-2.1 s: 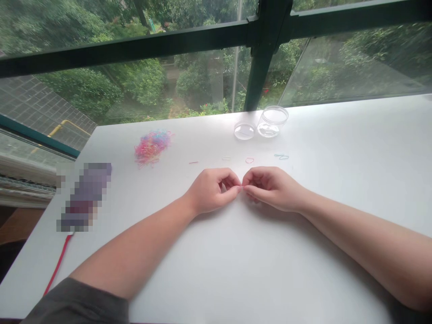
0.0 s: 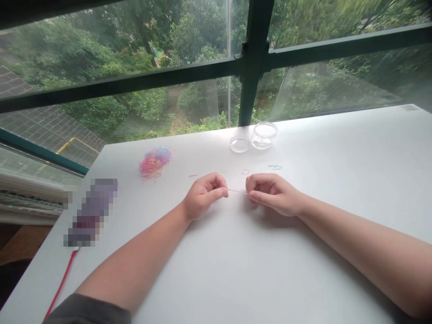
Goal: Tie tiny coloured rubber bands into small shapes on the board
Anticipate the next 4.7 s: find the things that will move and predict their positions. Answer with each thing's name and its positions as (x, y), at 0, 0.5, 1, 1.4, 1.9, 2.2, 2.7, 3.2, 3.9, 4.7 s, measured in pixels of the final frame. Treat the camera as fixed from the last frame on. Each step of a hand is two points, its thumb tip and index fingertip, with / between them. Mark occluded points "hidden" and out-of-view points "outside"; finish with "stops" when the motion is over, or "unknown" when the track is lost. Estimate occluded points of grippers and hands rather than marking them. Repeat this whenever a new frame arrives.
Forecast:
pink rubber band: (237, 191) (235, 188) (240, 199) (239, 198) (239, 194) (241, 193) (241, 199) (240, 201) (237, 185) (242, 196)
left hand: (228, 191)/(224, 192) (222, 192)/(214, 193) (237, 201)/(232, 201) (236, 201)/(232, 200) (234, 197)/(230, 197) (234, 202)/(229, 202) (237, 202)/(233, 202) (234, 203)/(227, 204) (220, 194)/(206, 194) (237, 199)/(234, 200)
right hand: (248, 196)/(256, 200) (250, 189)/(256, 194) (242, 212)/(238, 199) (244, 200)/(245, 201) (245, 196)/(249, 199) (246, 200)/(253, 201) (244, 201)/(250, 203) (247, 202)/(256, 201) (255, 182)/(266, 184) (247, 198)/(256, 199)

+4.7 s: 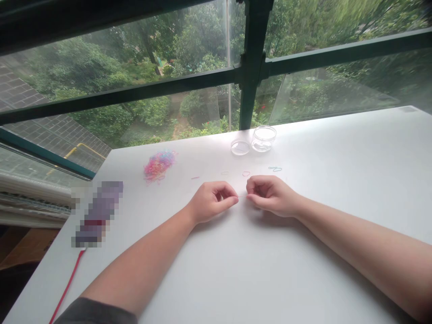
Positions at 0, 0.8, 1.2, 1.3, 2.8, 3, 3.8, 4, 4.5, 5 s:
pink rubber band: (243, 197) (249, 176) (246, 177) (246, 176) (249, 180) stops
left hand: (238, 201)/(235, 201) (235, 199)/(232, 201) (234, 200)/(233, 201) (235, 200)/(233, 201) (235, 203)/(235, 204) (237, 205)/(237, 204) (191, 179)/(193, 177) (191, 178)/(192, 179) (180, 183)/(181, 183) (145, 178)/(153, 174)
right hand: (248, 199)/(256, 200) (255, 176)/(255, 179) (252, 179)/(248, 172) (250, 177)/(246, 173) (253, 201)/(252, 206) (248, 217)/(264, 221) (244, 210)/(255, 217) (228, 185)/(226, 180) (213, 174)/(215, 177) (220, 206)/(225, 209)

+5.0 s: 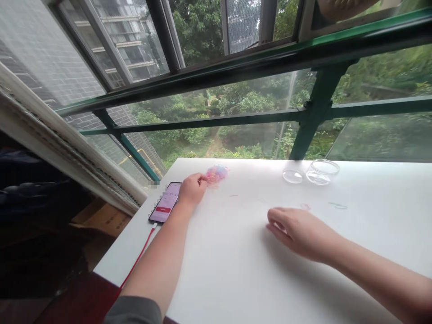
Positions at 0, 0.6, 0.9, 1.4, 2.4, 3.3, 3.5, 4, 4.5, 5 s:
pale yellow rubber band: hidden hidden hidden (207, 177) (289, 215) (285, 222) (286, 221) (286, 223) (286, 225) (281, 213)
left hand: (204, 183)/(209, 182) (215, 181)/(214, 179) (213, 182)/(214, 182) (208, 178)/(207, 177) (288, 220)/(287, 221) (282, 225)/(279, 222) (281, 226)/(281, 221) (283, 226)/(280, 226) (283, 227)/(280, 228) (270, 215)/(261, 216)
right hand: (271, 225)/(277, 231) (277, 252)/(290, 259) (278, 252)/(290, 260) (280, 252)/(291, 259) (288, 236)/(290, 233) (291, 225)/(294, 229) (291, 224)/(295, 228) (291, 226)/(294, 229) (292, 227)/(295, 230) (296, 217)/(300, 222)

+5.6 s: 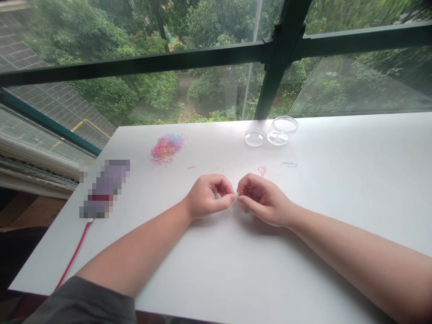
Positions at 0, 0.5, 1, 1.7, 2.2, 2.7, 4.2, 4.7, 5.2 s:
pale yellow rubber band: (236, 196) (238, 195) (239, 196) (236, 198) (232, 186) (230, 189) (235, 195) (236, 194) (234, 189)
left hand: (233, 198)/(229, 198) (236, 198)/(233, 198) (236, 199)/(230, 199) (230, 205)/(221, 201) (218, 189)/(205, 187) (230, 196)/(219, 194) (232, 194)/(231, 199) (233, 198)/(227, 197) (230, 190)/(222, 189)
right hand: (241, 200)/(243, 198) (241, 198)/(244, 200) (241, 199)/(246, 200) (245, 201)/(255, 201) (246, 195)/(260, 195) (240, 197)/(237, 188) (241, 190)/(241, 201) (240, 194)/(241, 199) (244, 191)/(245, 196)

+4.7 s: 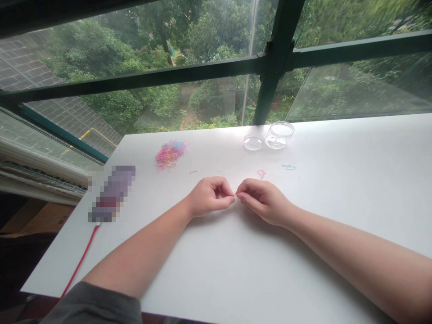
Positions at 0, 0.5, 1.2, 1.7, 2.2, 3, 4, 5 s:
pale yellow rubber band: (236, 196) (234, 192) (218, 175) stops
left hand: (234, 201)/(228, 200) (231, 193)/(223, 192) (216, 176)/(211, 179) (218, 174)/(218, 173) (214, 178)/(217, 172) (195, 169)/(199, 163) (164, 170)/(165, 171) (171, 169)/(170, 167)
right hand: (240, 196)/(242, 202) (244, 193)/(245, 198) (251, 183)/(256, 189) (242, 208)/(249, 212) (242, 210)/(249, 213) (240, 222)/(256, 221) (238, 220)/(254, 223) (238, 218)/(251, 223)

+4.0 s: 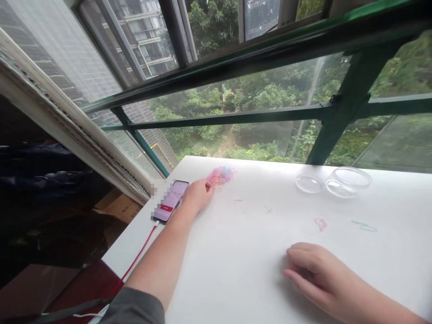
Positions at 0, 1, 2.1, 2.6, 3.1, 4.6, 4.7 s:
left hand: (212, 189)/(211, 190) (217, 190)/(217, 188) (215, 187)/(217, 185) (213, 186)/(215, 184) (217, 184)/(220, 182) (213, 174)/(214, 175) (211, 171)/(213, 173)

